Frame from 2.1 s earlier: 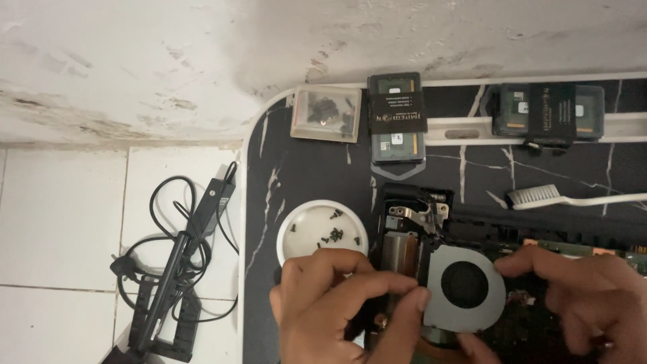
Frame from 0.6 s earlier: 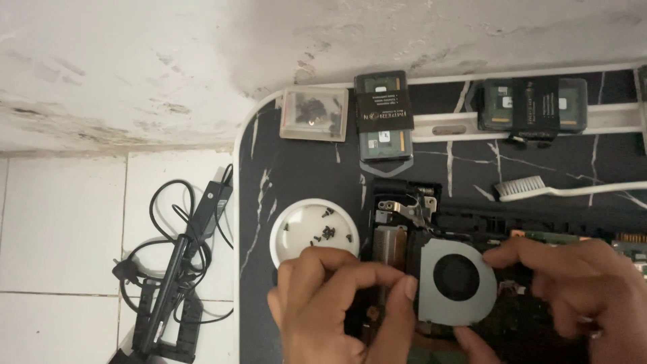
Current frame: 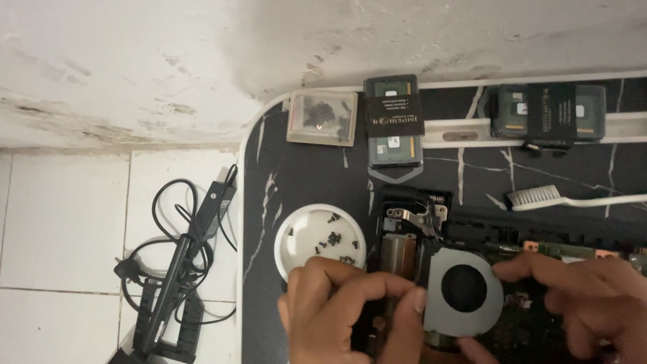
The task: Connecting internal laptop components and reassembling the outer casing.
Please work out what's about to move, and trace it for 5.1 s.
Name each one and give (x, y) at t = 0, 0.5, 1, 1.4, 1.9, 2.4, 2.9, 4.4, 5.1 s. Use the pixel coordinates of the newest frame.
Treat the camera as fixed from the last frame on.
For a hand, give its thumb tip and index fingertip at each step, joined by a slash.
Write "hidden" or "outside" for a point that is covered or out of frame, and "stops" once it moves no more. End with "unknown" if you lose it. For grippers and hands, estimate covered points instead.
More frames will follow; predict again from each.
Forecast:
silver laptop cooling fan: (463, 290) (459, 285) stops
metal tweezers: hidden hidden hidden (575, 353) (582, 350) (589, 347) (596, 343) hidden (617, 350)
left hand: (422, 287)/(413, 289) (416, 283)/(407, 289) (417, 269)/(395, 287) (417, 253)/(400, 274) (414, 279)/(391, 272) (477, 323)/(485, 319) (473, 318)/(478, 285) (498, 329)/(491, 323) (514, 299)/(508, 290)
right hand: (544, 286)/(507, 259) (523, 277)/(498, 255) (476, 344)/(488, 255) (459, 337)/(506, 276) (459, 334)/(484, 260) (597, 301)/(574, 276) (537, 331)/(568, 319) (532, 297)/(526, 287) (538, 318)/(572, 317)

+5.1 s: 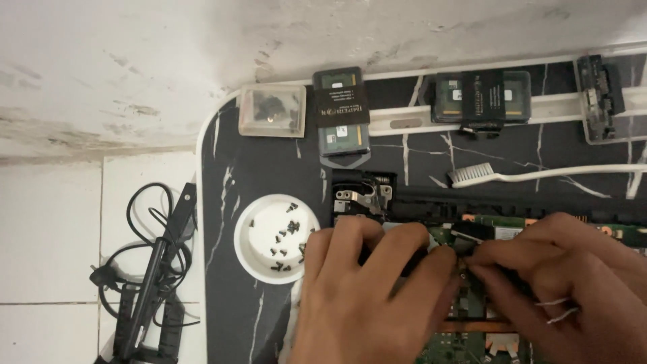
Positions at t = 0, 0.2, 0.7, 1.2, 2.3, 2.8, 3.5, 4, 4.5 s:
silver laptop cooling fan: (406, 253) (410, 254) (411, 257) (411, 261) hidden hidden hidden hidden (421, 267)
metal tweezers: (556, 309) (574, 302) (572, 296) (517, 302) (572, 289) (528, 271) (527, 260) (517, 263) (542, 240)
left hand: (455, 266)/(449, 257) (455, 267)/(449, 257) (448, 272)/(448, 268) (443, 274)/(452, 259) (450, 252)/(450, 268) (461, 252)/(460, 258) (462, 260)/(467, 253) (456, 267)/(468, 262) (457, 274)/(469, 257)
right hand: (491, 288)/(517, 283) (492, 291)/(507, 276) (500, 292)/(505, 246) (499, 307)/(516, 273) (502, 288)/(505, 249) (488, 292)/(497, 248) (484, 300)/(492, 237) (482, 300)/(480, 237) (485, 291)/(509, 229)

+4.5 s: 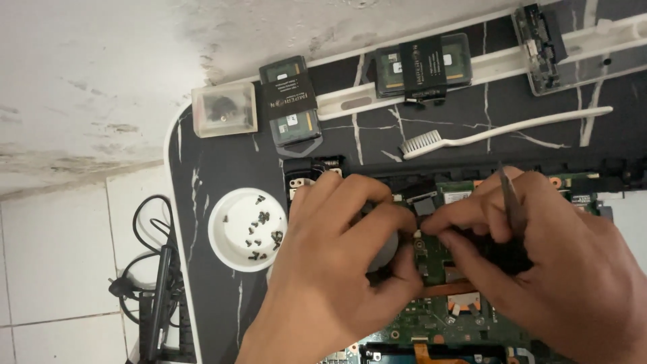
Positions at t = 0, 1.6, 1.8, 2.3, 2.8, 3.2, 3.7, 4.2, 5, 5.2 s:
metal tweezers: (513, 202) hidden hidden outside (641, 107) (578, 176) (535, 233) (533, 270) (530, 272) (528, 267)
black wrapped laptop cable: (419, 188) (426, 221) (410, 204) (417, 215) (404, 220) (418, 199) (422, 204) (411, 201) (425, 204) (423, 210)
left hand: (403, 244)/(412, 226) (430, 268)/(445, 223) (406, 236)/(426, 191) (415, 214)/(421, 227) (386, 211)/(409, 208) (402, 202)/(412, 190) (402, 221)/(415, 206) (389, 244)/(412, 219) (423, 214)/(425, 194) (418, 210)/(425, 201)

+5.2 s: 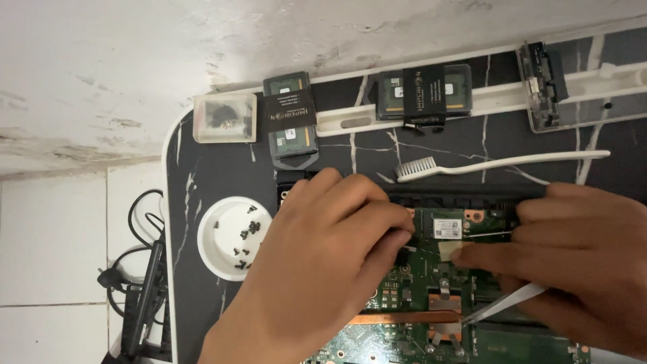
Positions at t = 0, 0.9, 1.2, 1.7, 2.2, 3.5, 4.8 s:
metal tweezers: (511, 300) (499, 304) (625, 293) outside outside (467, 282) hidden
left hand: (404, 235)/(411, 226) (414, 241)/(412, 236) (412, 237)/(403, 221) (407, 236)/(395, 209) (395, 241)/(393, 216) (360, 257)/(382, 248) (407, 250)/(409, 245)
right hand: (491, 284)/(452, 254) (508, 295)/(454, 256) (590, 277)/(530, 234) outside/(611, 187) outside/(637, 210) (495, 288)/(442, 240) unknown

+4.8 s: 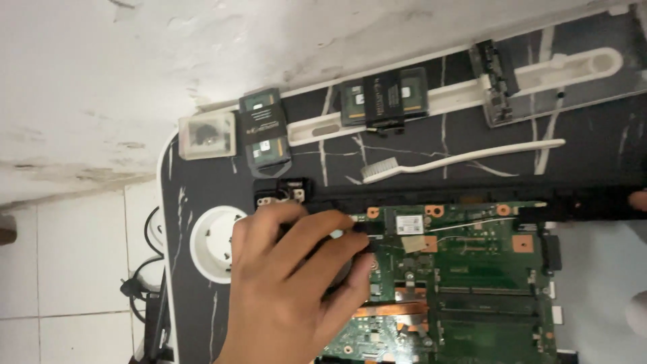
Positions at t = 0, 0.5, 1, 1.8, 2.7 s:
metal tweezers: hidden hidden (627, 212) (602, 187) (617, 174)
black wrapped laptop cable: (372, 229) (371, 229) (360, 235) (366, 253) hidden
left hand: (367, 253)/(368, 247) (358, 239)/(359, 233) (346, 257)/(370, 254) (334, 254)/(367, 257) (306, 265)/(356, 235)

